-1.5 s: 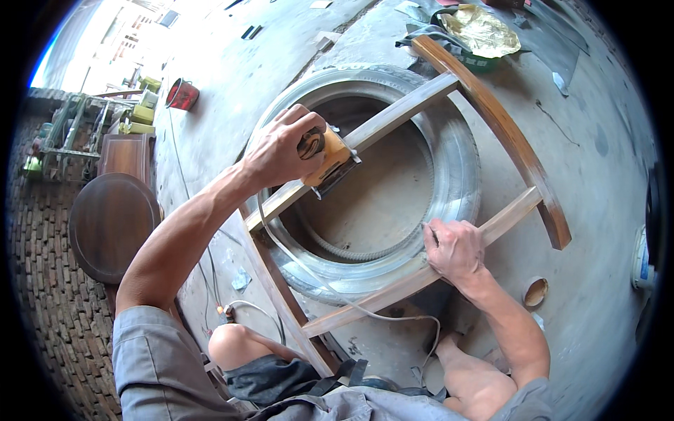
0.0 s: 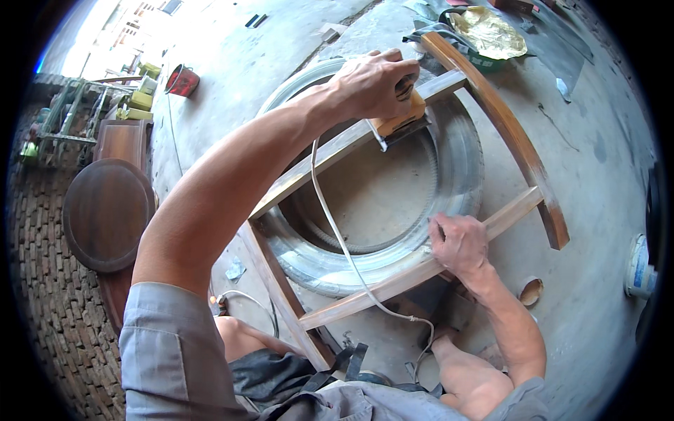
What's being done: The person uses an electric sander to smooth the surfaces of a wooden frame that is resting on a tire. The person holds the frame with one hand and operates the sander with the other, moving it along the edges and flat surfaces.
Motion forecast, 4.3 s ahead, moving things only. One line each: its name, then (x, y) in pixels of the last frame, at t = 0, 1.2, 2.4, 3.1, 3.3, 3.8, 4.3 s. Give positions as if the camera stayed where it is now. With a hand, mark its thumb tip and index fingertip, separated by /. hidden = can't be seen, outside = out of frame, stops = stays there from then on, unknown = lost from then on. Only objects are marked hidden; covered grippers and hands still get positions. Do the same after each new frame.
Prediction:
yellow electric palm sander: (400, 111) (324, 158) (275, 186) (342, 151) (297, 169) (366, 122) (368, 123)
left hand: (404, 103)/(409, 77) (318, 155)/(322, 132) (268, 188)/(266, 167) (341, 142)/(343, 121) (293, 169)/(293, 147) (381, 99)/(368, 79) (290, 122)/(281, 114)
right hand: (434, 222)/(442, 227) (436, 220)/(444, 225) (435, 222)/(442, 225) (439, 220)/(446, 223) (436, 221)/(443, 224) (416, 201)/(433, 145) (355, 120)/(369, 74)

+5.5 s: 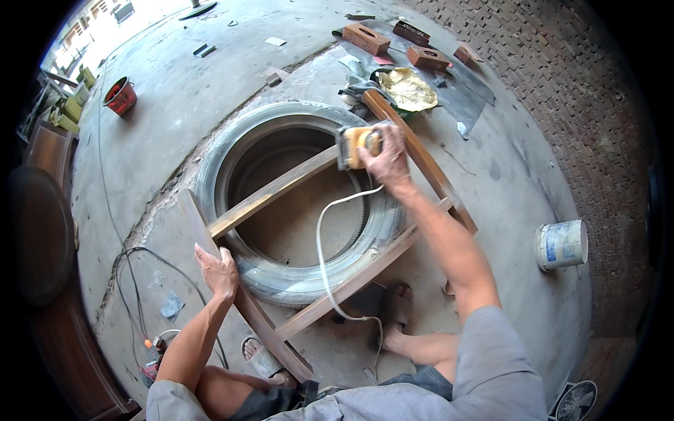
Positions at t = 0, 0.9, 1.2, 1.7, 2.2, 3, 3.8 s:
yellow electric palm sander: (359, 147) (248, 184) (232, 204) (383, 128) (365, 125) (350, 126) (366, 121)
right hand: (359, 149)/(372, 130) (230, 177)/(236, 170) (218, 194)/(218, 177) (375, 116)/(381, 101) (362, 113)/(366, 97) (347, 112)/(353, 94) (358, 110)/(363, 90)

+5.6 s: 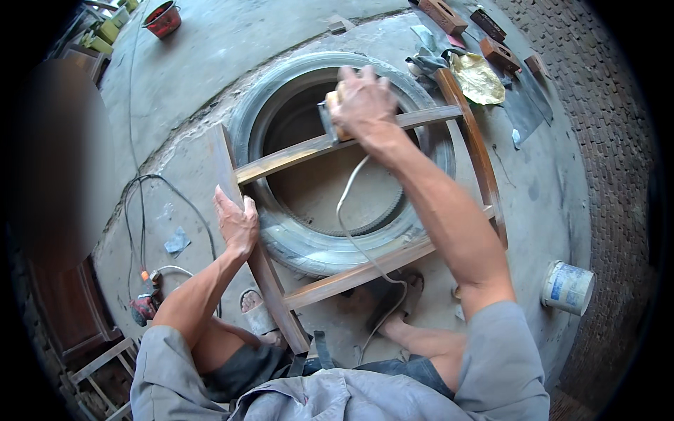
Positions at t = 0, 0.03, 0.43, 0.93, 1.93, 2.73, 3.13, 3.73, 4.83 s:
yellow electric palm sander: (341, 114) (330, 116) (385, 106) (318, 123) (410, 103) (447, 93) (443, 93) (443, 92) (453, 91)
left hand: (244, 198)/(217, 187) (244, 198)/(217, 186) (246, 196)/(219, 186) (244, 198)/(217, 185) (240, 199)/(214, 187) (234, 202)/(209, 188) (232, 204)/(208, 190) stops
right hand: (338, 102)/(350, 79) (324, 107)/(335, 81) (379, 89)/(393, 73) (313, 109)/(324, 87) (409, 89)/(417, 72) (445, 79)/(457, 68) (444, 78)/(451, 65) (441, 78)/(450, 65) (452, 75)/(465, 65)

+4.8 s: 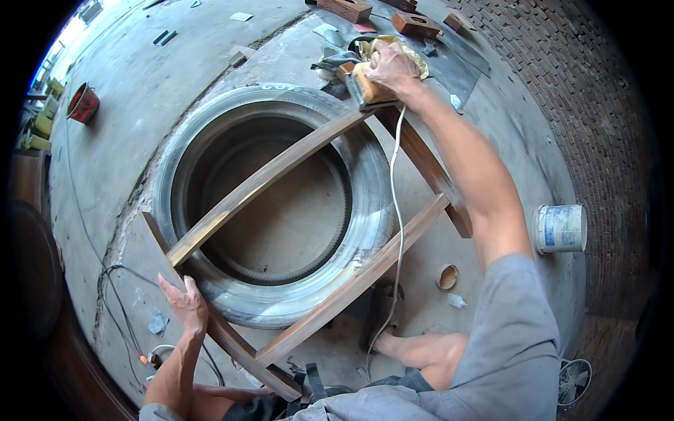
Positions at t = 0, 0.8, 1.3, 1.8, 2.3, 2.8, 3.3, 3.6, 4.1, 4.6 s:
yellow electric palm sander: (370, 84) (391, 84) (415, 126) (456, 179) (452, 186) (449, 184) (459, 177) (448, 178) (464, 175) (460, 178)
wooden frame: (360, 283) (362, 285) (355, 272) (341, 266) (332, 265) (329, 261) (335, 260) (332, 260) (337, 258) (337, 260)
left hand: (183, 279)/(160, 271) (188, 273)/(164, 265) (180, 271)/(155, 265) (179, 257)/(155, 253) stops
right hand: (362, 67)/(375, 51) (383, 66)/(393, 49) (411, 111)/(420, 93) (458, 165)/(467, 150) (457, 174)/(465, 156) (453, 173)/(462, 154) (460, 165)/(469, 147) (451, 167)/(459, 149) (466, 161)/(475, 145) (463, 164)/(471, 148)

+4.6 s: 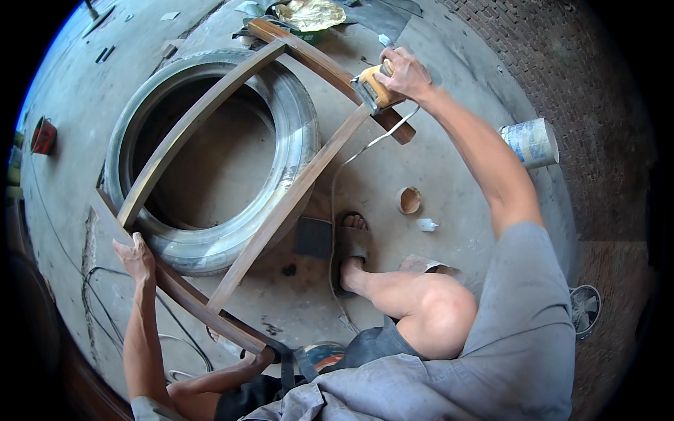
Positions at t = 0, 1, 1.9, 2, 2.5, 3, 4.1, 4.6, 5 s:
yellow electric palm sander: (377, 87) (361, 89) (337, 161) (351, 140) (391, 111) (359, 106) (313, 199) (396, 218) (376, 218)
wooden frame: (284, 205) (277, 211) (281, 200) (282, 197) (282, 201) (273, 218) (267, 216) (224, 177) (221, 181)
left hand: (133, 233)/(115, 237) (131, 236)/(114, 240) (132, 233)/(114, 236) (134, 232)/(116, 235) (133, 234)/(115, 239) (134, 233)/(114, 240) (227, 299)/(184, 291) (132, 256)/(112, 232) (191, 198)/(186, 165)
right hand: (375, 73)/(380, 57) (357, 78)/(363, 60) (341, 158)/(356, 138) (359, 133)/(374, 119) (393, 98)/(403, 84) (356, 89)/(367, 72) (310, 184)/(309, 159) (406, 209)/(413, 185) (385, 209)/(393, 188)

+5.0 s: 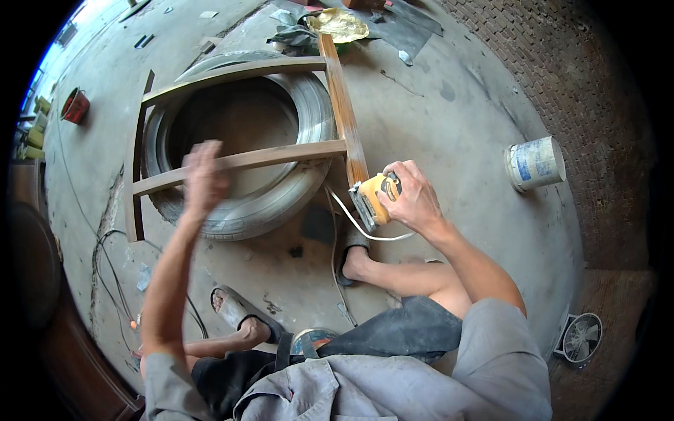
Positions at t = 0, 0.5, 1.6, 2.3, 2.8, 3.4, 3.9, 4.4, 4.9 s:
yellow electric palm sander: (375, 199) (396, 200) (349, 227) (319, 147) (330, 124) (318, 141) (316, 132) (287, 134) (287, 138)
wooden frame: (244, 160) (220, 173) (174, 216) (178, 219) stops
left hand: (215, 172)/(216, 142) (257, 175)/(261, 163) (261, 276)/(242, 274) (182, 204)/(155, 199) stops
right hand: (383, 192)/(391, 174) (404, 196)/(410, 176) (353, 215)/(358, 194) (317, 135)/(322, 114) (327, 110)/(337, 91) (315, 129)/(324, 110) (313, 118)/(321, 98) (282, 122)/(286, 105) (287, 122)/(290, 107)

